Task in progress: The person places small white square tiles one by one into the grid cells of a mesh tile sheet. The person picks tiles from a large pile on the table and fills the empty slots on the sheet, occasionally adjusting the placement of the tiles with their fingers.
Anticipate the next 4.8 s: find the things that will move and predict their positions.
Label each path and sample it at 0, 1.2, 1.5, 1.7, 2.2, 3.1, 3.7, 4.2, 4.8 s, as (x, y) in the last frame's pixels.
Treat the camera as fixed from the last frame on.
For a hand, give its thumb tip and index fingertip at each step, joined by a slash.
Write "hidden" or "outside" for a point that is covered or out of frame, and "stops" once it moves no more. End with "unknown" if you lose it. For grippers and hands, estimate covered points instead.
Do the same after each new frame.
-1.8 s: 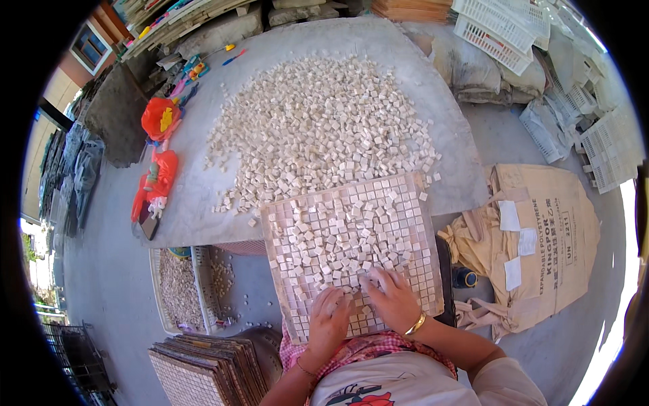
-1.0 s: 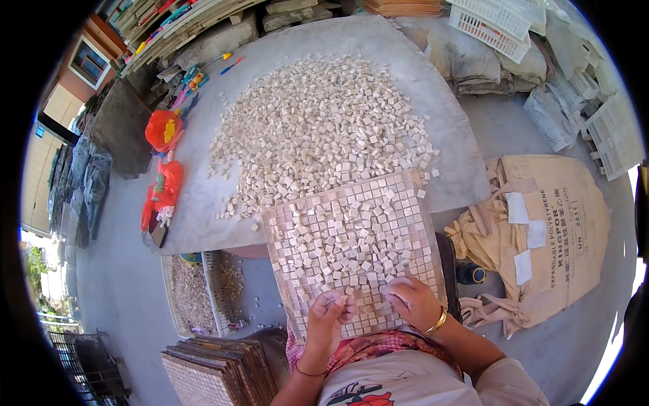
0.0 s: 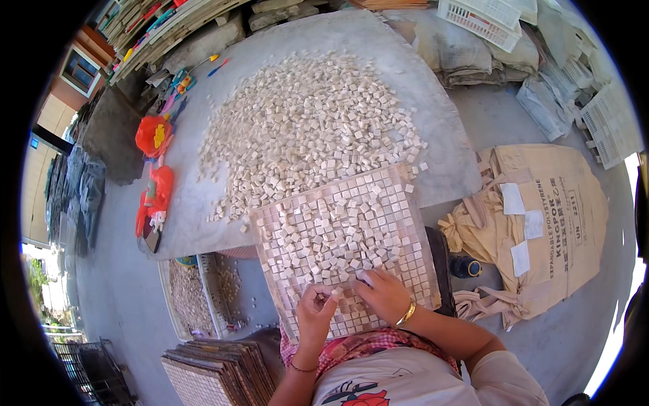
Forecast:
left hand: (337, 296)/(333, 294) (359, 300)/(360, 298) (370, 305)/(372, 305) (375, 308)/(387, 315) (364, 296)/(368, 299) (353, 291)/(352, 282) (349, 302)/(346, 299) (354, 304)/(352, 302) (372, 304)/(369, 297)
right hand: (363, 296)/(356, 285) (410, 283)/(411, 275) (405, 289)/(405, 284) (404, 298)/(405, 294) (389, 286)/(389, 278) (384, 280)/(379, 270) (374, 286)/(370, 281) (396, 281)/(394, 274) (395, 293)/(395, 284)

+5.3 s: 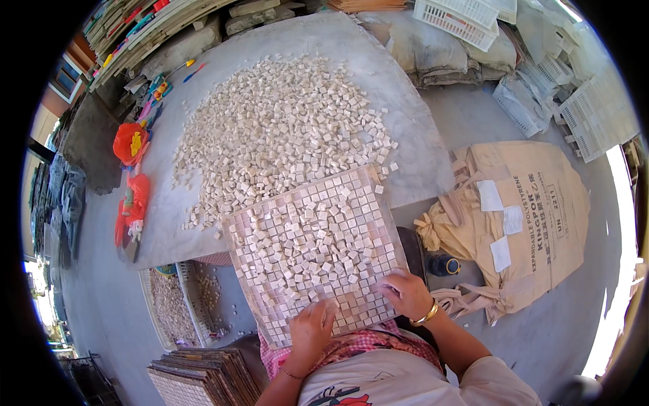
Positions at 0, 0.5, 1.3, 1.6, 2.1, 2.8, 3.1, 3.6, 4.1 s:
left hand: (334, 311)/(329, 304) (327, 317)/(323, 311) (325, 319)/(320, 311) (340, 309)/(354, 317) (343, 308)/(356, 309) (345, 319)/(358, 317) (344, 310)/(356, 306) (339, 314)/(352, 315) (340, 313)/(354, 315)
right hand: (382, 291)/(383, 286) (361, 312)/(356, 302) (384, 288)/(383, 280) (352, 321)/(346, 309) (354, 296)/(356, 284) (355, 253)/(354, 245) (353, 303)/(349, 293) (368, 259)/(367, 247) (364, 244)/(360, 231)

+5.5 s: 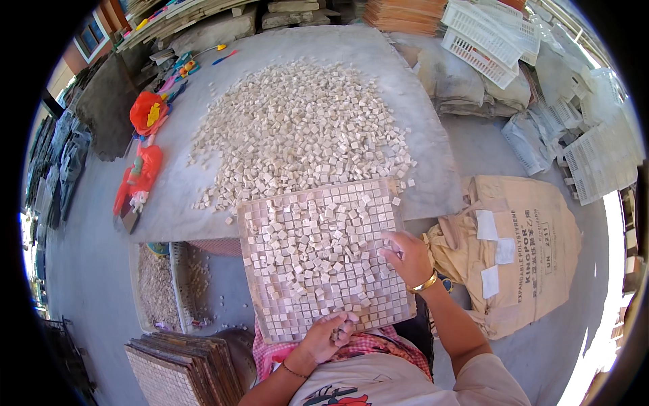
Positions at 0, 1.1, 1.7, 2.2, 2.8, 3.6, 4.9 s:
right hand: (384, 253)/(387, 242) (393, 251)/(393, 238) (391, 253)/(389, 245) (385, 269)/(385, 261) (368, 284)/(367, 279) (357, 290)/(359, 282) (355, 298)/(354, 291)

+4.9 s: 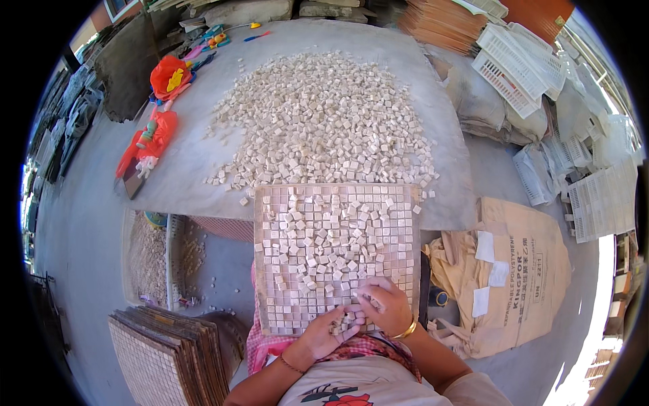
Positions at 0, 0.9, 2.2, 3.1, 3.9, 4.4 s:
handful of small white tiles: (344, 324) (331, 328) (341, 329) (317, 328) (318, 333) (317, 334)
left hand: (340, 308)/(354, 309) (335, 310)/(343, 316) (346, 315)/(359, 317) (317, 312)/(327, 317) stops
right hand: (362, 299)/(363, 292) (355, 295)/(355, 285) (368, 290)/(368, 282) (392, 290)/(394, 281) (380, 286)/(379, 273) (379, 283)/(382, 276)

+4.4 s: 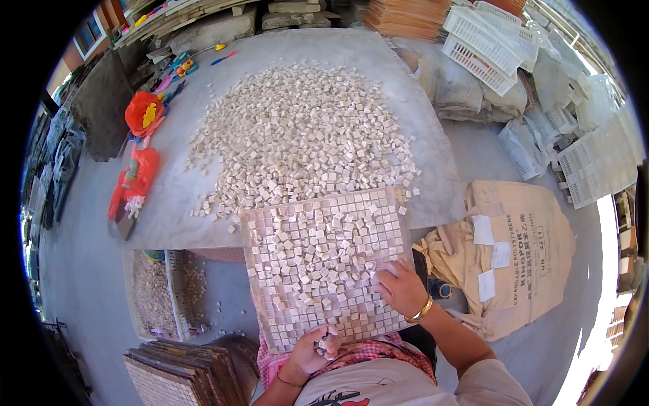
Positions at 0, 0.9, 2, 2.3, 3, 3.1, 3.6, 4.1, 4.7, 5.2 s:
handful of small white tiles: (322, 346) (331, 341) (329, 344) (337, 340) (329, 343) (330, 343) (330, 342) (344, 345) (342, 347) (337, 345)
left hand: (320, 328)/(334, 332) (326, 323)/(340, 320) (324, 326)/(338, 328) (334, 325)/(349, 322) (328, 326)/(339, 327) (328, 325)/(338, 327) (328, 325)/(340, 327) (337, 327)/(352, 333) (341, 330)/(351, 339) (336, 326)/(350, 336)
right hand: (376, 289)/(378, 281) (367, 288)/(368, 285) (362, 319)/(365, 310) (359, 329)/(358, 317) (371, 270)/(366, 263) (372, 269)/(368, 263) (363, 278)/(359, 274) (347, 327)/(346, 324) (347, 286)/(336, 272) (372, 287)/(362, 280)

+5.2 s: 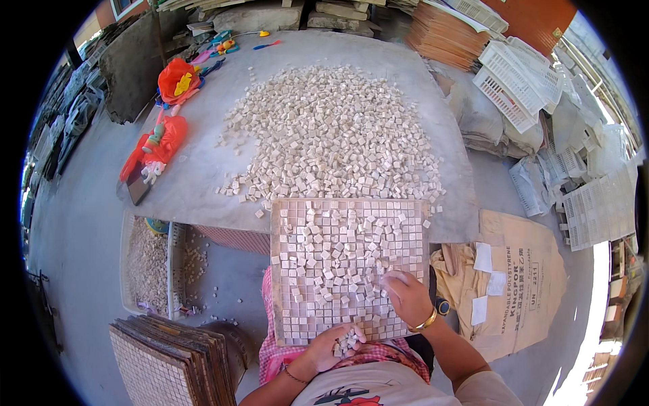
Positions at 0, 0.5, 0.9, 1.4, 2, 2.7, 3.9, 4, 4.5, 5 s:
handful of small white tiles: (346, 343) (343, 344) (342, 343) (344, 344) (343, 344) (347, 341) (327, 349) (324, 345) hidden hidden
left hand: (348, 325)/(360, 336) (343, 327)/(354, 333) (344, 326)/(355, 332) (347, 326)/(357, 332) (345, 326)/(356, 332) (344, 325)/(355, 326) (323, 331)/(338, 333) (313, 326)/(326, 325) (108, 302)/(124, 299) (323, 308)/(325, 301)
right hand: (390, 291)/(382, 282) (379, 278)/(377, 273) (354, 282)/(356, 269) (353, 281)/(355, 272) (368, 279)/(364, 271) (362, 306)/(362, 296) (340, 340)/(336, 327) (340, 345)/(334, 330) (380, 321)/(378, 310) (385, 295)/(376, 287)

